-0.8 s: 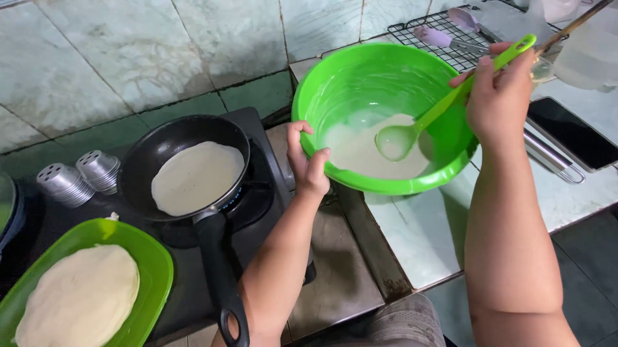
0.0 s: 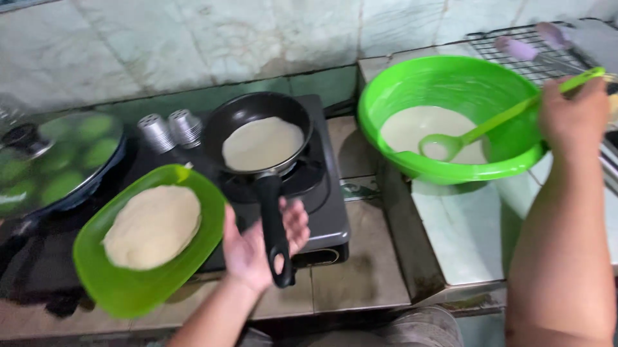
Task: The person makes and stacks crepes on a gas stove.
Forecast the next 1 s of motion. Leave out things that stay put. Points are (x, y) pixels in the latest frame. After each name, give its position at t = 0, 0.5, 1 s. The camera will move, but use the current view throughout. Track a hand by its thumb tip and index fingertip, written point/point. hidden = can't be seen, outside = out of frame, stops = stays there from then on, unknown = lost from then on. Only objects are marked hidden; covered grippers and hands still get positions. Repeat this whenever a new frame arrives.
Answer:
small black frying pan: (257, 135) (254, 127) (36, 159)
green plastic ladle: (492, 123) (450, 155) (450, 155)
single thin crepe: (263, 144) (259, 136) (34, 171)
left hand: (237, 203)/(287, 205) (248, 186)/(249, 198) (73, 308)/(73, 331)

